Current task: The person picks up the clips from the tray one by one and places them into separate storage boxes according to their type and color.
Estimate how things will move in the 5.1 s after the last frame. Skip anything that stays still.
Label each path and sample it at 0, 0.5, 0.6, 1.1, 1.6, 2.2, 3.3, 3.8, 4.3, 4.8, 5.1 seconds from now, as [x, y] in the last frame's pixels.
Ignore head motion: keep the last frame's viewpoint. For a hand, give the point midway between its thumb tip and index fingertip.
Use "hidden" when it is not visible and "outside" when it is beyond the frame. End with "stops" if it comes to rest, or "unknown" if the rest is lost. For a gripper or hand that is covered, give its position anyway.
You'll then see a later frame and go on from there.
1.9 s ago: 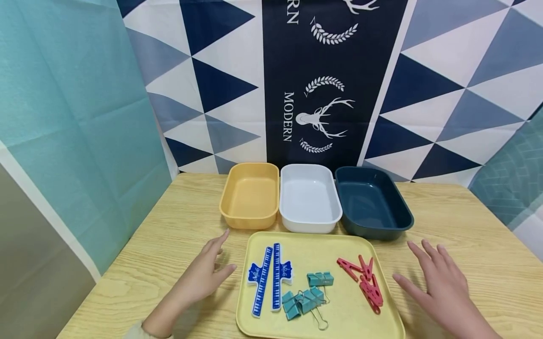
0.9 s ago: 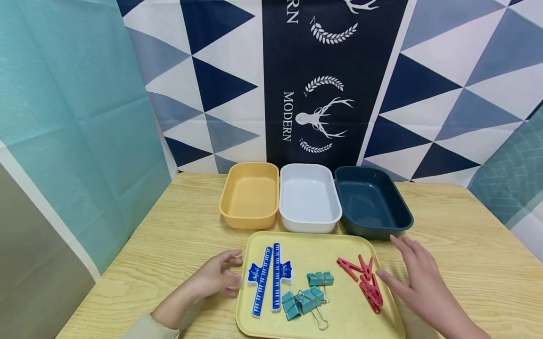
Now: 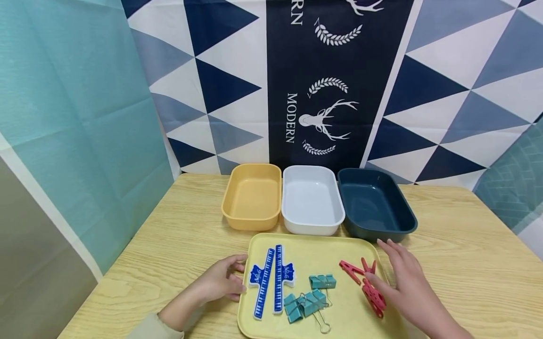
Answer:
blue piano-pattern clip: [281, 277] [281, 277] [281, 277] [281, 277] [281, 277] [281, 277] [281, 277] [281, 277] [281, 276] [285, 268] [289, 267]
right hand: [379, 259] [369, 257] [366, 257] [352, 257] [338, 255] [323, 255] [301, 264] [295, 272] [294, 276] [297, 268] [303, 267]

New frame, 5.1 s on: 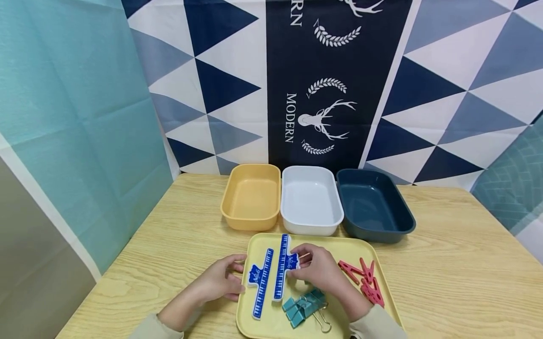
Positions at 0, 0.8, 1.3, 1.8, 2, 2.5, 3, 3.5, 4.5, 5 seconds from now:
blue piano-pattern clip: [284, 265] [284, 259] [285, 259] [283, 253] [281, 251] [280, 244] [278, 239] [275, 232] [271, 223] [269, 217]
right hand: [297, 265] [297, 258] [299, 257] [297, 250] [296, 248] [295, 243] [292, 238] [289, 230] [285, 221] [282, 216]

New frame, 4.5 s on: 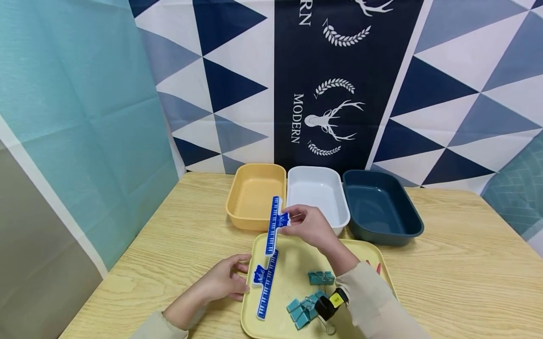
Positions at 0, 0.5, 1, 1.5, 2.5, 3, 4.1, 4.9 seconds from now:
blue piano-pattern clip: [275, 223] [272, 217] [270, 212] [269, 214] [265, 205] [266, 200] [263, 195] [257, 195]
right hand: [289, 222] [286, 217] [285, 211] [283, 212] [280, 205] [279, 198] [277, 192] [272, 195]

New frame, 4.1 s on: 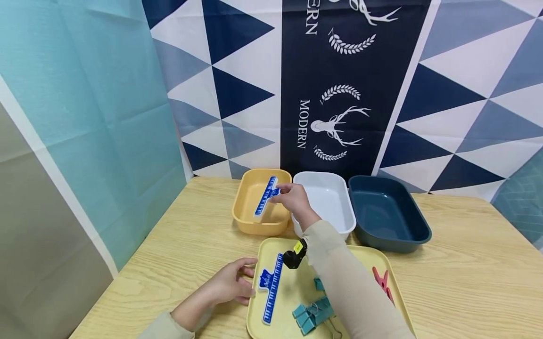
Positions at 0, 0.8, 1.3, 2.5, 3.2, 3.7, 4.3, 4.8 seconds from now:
blue piano-pattern clip: [267, 196] [261, 196] [258, 199] [262, 212] stops
right hand: [282, 194] [277, 197] [273, 200] [280, 187] [277, 188] [277, 192] [279, 204] [280, 216]

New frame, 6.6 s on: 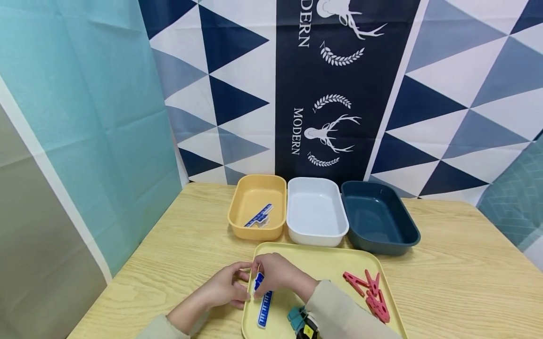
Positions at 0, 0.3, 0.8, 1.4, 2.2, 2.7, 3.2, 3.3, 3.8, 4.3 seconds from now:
blue piano-pattern clip: [266, 293] [258, 290] [263, 272] [267, 255] [269, 231] [270, 220] [271, 214] [271, 212] [269, 207] [268, 206]
right hand: [264, 287] [266, 282] [273, 263] [276, 242] [284, 223] [285, 213] [287, 206] [288, 205] [287, 200] [284, 198]

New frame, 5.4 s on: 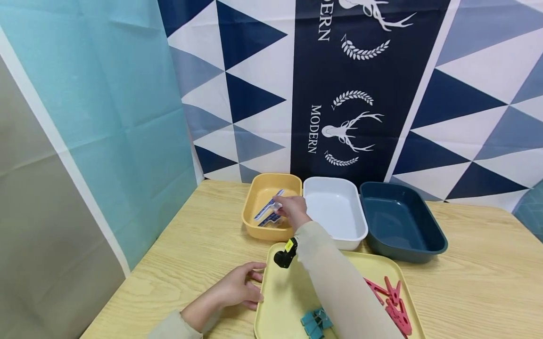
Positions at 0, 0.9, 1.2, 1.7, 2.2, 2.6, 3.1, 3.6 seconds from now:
right hand: [286, 200] [290, 196] [289, 196] [289, 198] [291, 205] [295, 209] [307, 221] [318, 234]

